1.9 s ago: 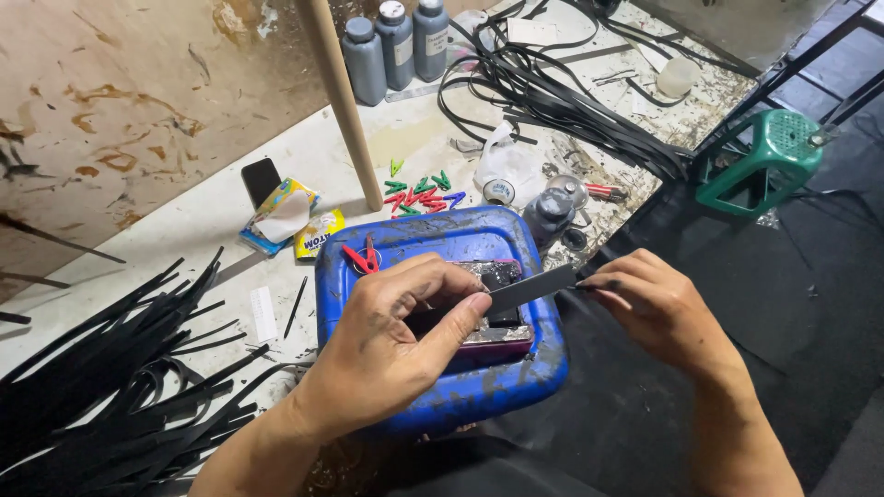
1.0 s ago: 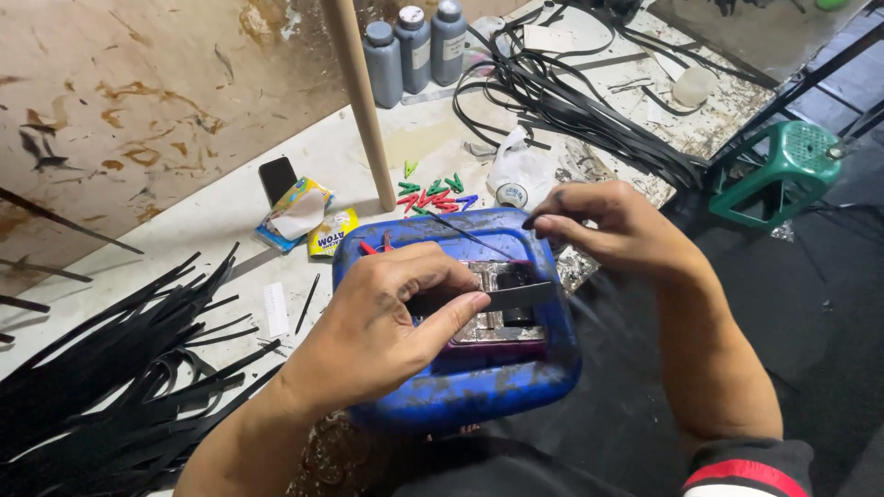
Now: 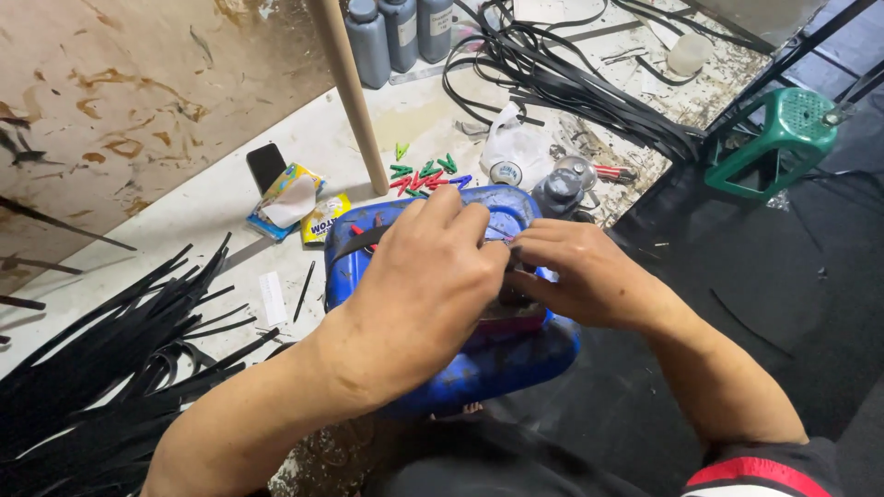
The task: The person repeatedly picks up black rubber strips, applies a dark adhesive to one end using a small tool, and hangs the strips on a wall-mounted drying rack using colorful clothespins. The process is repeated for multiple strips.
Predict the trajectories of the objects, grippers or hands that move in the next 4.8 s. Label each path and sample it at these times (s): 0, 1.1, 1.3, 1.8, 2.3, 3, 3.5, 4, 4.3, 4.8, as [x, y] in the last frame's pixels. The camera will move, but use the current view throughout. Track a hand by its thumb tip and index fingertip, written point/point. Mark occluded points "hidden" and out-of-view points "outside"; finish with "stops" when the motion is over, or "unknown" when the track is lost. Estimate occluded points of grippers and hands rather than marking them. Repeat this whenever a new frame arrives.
black rubber strip: [362, 240] [376, 243] [375, 251] [486, 278] [496, 278] [513, 277] stops
left hand: [478, 267]/[478, 274] [502, 265]/[501, 272] [497, 268]/[500, 276] [471, 283]/[454, 287] [478, 281]/[473, 281] [495, 280]/[493, 287] stops
right hand: [504, 271]/[527, 276] [515, 266]/[533, 280] [520, 267]/[535, 279] [513, 276]/[520, 275] [523, 276]/[533, 278] [534, 277]/[548, 284] [532, 274]/[539, 281] [526, 277]/[533, 283] [538, 279]/[544, 283] [526, 281]/[537, 285]

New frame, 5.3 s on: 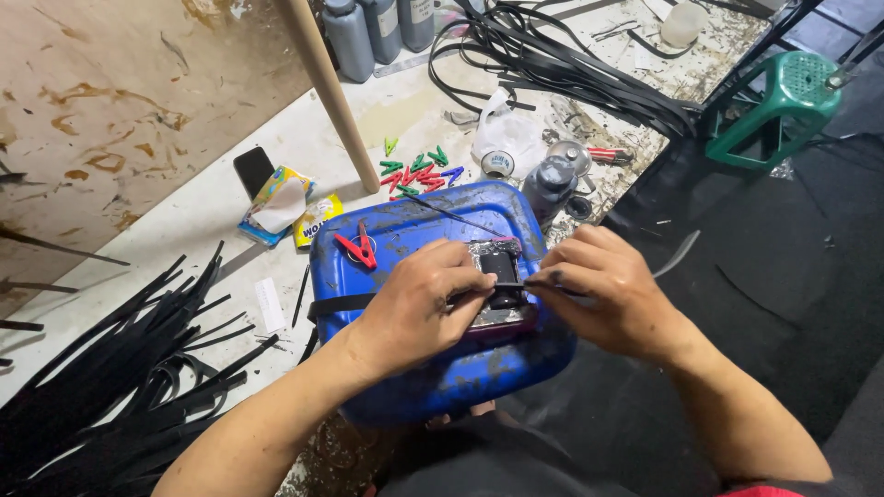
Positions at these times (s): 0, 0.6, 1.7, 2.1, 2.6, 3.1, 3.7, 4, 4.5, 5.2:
right hand: [529, 284]/[538, 289] [528, 286]/[534, 288] [539, 285]/[550, 287] [541, 288]/[554, 289] [522, 285]/[534, 287] [517, 286]/[527, 286] [544, 287]/[557, 287] [528, 285]/[541, 286] [540, 288]/[552, 288] [528, 286]/[541, 287]

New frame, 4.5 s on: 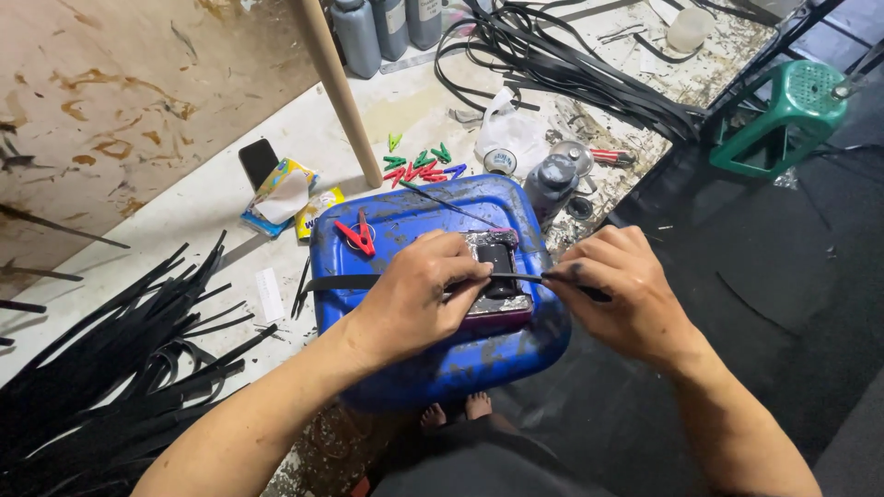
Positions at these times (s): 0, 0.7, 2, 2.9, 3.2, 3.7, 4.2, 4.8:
black rubber strip: [514, 276] [505, 274] [509, 278] [507, 278] [515, 277] [506, 275] [505, 275] [535, 275]
left hand: [483, 276]/[487, 281] [484, 279]/[488, 281] [484, 278]/[489, 282] [485, 277]/[489, 283] [485, 278]/[489, 282] [486, 278]/[490, 280] [485, 279]/[492, 281] [505, 271]/[497, 281]
right hand: [536, 278]/[548, 279] [525, 277]/[537, 278] [534, 279]/[547, 280] [527, 276]/[535, 277] [540, 278]/[551, 281] [521, 274]/[530, 279] [519, 276]/[528, 279] [555, 276]/[561, 277]

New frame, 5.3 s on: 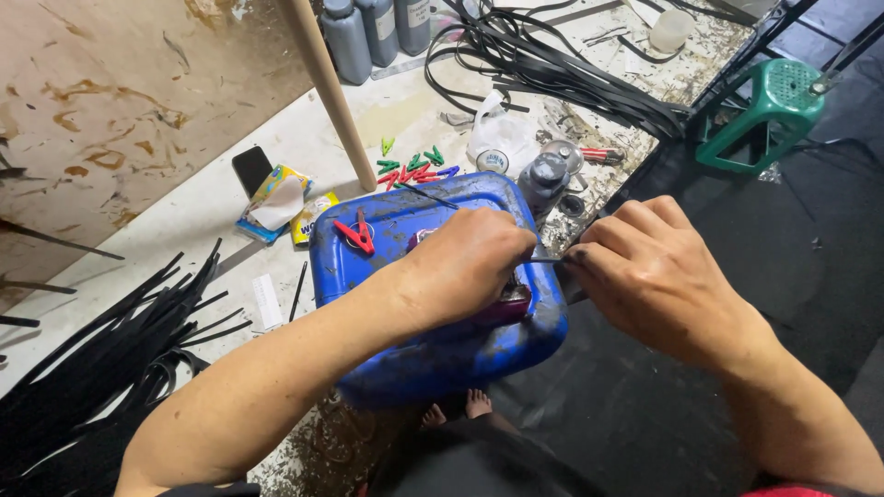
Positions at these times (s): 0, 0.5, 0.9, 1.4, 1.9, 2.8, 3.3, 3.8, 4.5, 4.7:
black rubber strip: [546, 260] [540, 256] [537, 255] [557, 257] [576, 294] outside outside outside outside outside
left hand: [499, 262]/[501, 265] [519, 260]/[527, 259] [516, 259]/[527, 256] [532, 251]/[539, 251] [564, 323]/[552, 322] outside outside outside outside outside
right hand: [576, 253]/[591, 267] [583, 252]/[594, 270] [576, 255]/[584, 271] [603, 259]/[613, 272] [599, 314]/[613, 318] outside outside outside outside outside

